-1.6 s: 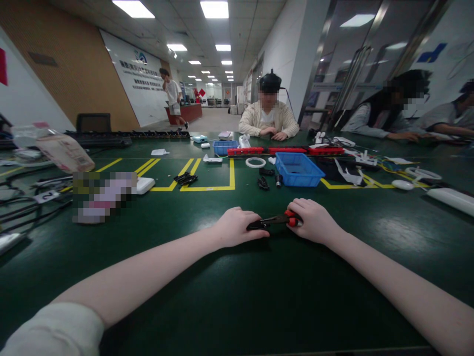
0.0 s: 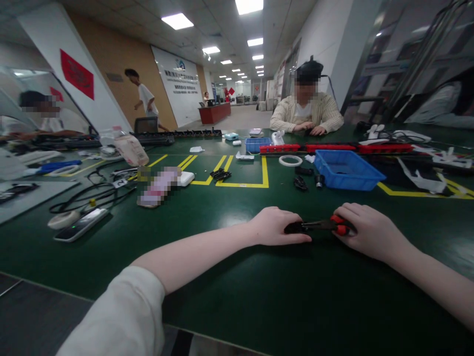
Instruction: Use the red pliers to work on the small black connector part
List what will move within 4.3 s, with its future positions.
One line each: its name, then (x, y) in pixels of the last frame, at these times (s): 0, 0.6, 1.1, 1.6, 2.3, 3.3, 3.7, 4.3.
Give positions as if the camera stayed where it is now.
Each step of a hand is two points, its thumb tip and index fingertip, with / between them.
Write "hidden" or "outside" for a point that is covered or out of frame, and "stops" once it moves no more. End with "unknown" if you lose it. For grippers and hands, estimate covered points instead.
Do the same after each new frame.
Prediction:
left hand: (312, 243)/(299, 232) (310, 242)/(302, 228) (308, 243)/(304, 228) (309, 242)/(305, 227) (311, 240)/(305, 223) (311, 240)/(294, 234) (307, 239)/(299, 228) (306, 239)/(299, 227)

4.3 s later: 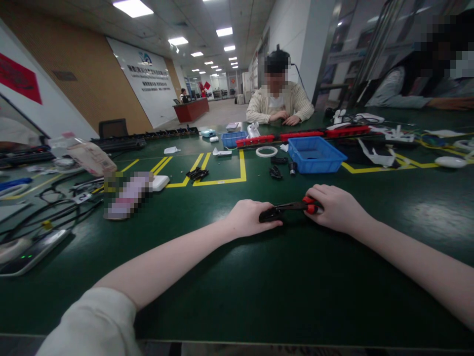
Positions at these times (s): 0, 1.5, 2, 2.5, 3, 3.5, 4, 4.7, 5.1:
right hand: (308, 209)/(309, 203) (308, 208)/(308, 204) (307, 208)/(309, 205) (306, 209)/(308, 205) (307, 210)/(308, 205) (307, 210)/(308, 206) (298, 211)/(304, 204) (305, 210)/(308, 205) (305, 213)/(307, 207)

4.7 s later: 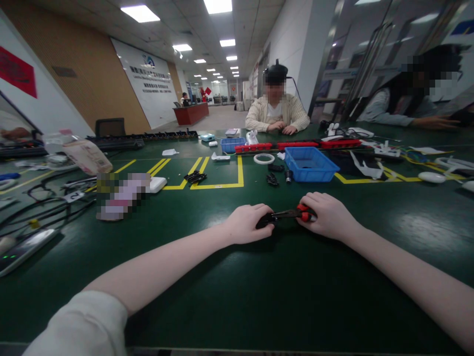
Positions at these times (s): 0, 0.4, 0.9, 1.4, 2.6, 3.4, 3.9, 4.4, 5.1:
red and black needle-nose pliers: (301, 213) (300, 216) (299, 218) (303, 217) (305, 207) (295, 216) (291, 237) (290, 232) (289, 217)
small black connector part: (265, 221) (267, 226) (267, 228) (268, 229) (266, 226) (252, 236) (252, 236) (252, 236) (245, 230)
left hand: (273, 227)/(273, 219) (280, 237)/(270, 226) (279, 238)/(270, 230) (276, 239)/(272, 230) (271, 234)/(277, 227) (261, 244)/(269, 235) (261, 244)/(268, 236) (261, 240)/(264, 235) (256, 231)/(259, 232)
right hand: (300, 217)/(303, 212) (299, 220)/(301, 214) (299, 223)/(300, 217) (302, 222)/(305, 218) (305, 215)/(308, 196) (321, 203)/(322, 182) (298, 244)/(294, 216) (303, 255)/(290, 220) (291, 225)/(291, 212)

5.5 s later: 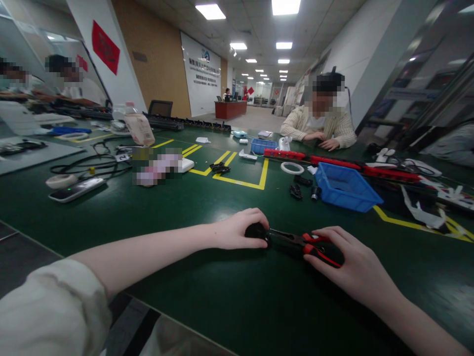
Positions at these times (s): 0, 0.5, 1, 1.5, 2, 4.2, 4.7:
small black connector part: (257, 231) (258, 236) (260, 233) (258, 233) (257, 235) (270, 224) (271, 225)
left hand: (266, 247)/(270, 234) (263, 246)/(268, 236) (267, 249)/(268, 232) (269, 244)/(266, 238) (268, 247)/(265, 238) (280, 243)/(278, 208) (282, 255)/(286, 234)
right hand: (308, 255)/(311, 236) (308, 256)/(310, 239) (309, 254)/(311, 236) (309, 255)/(308, 234) (304, 260)/(303, 241) (301, 260)/(303, 245) (304, 260)/(307, 247)

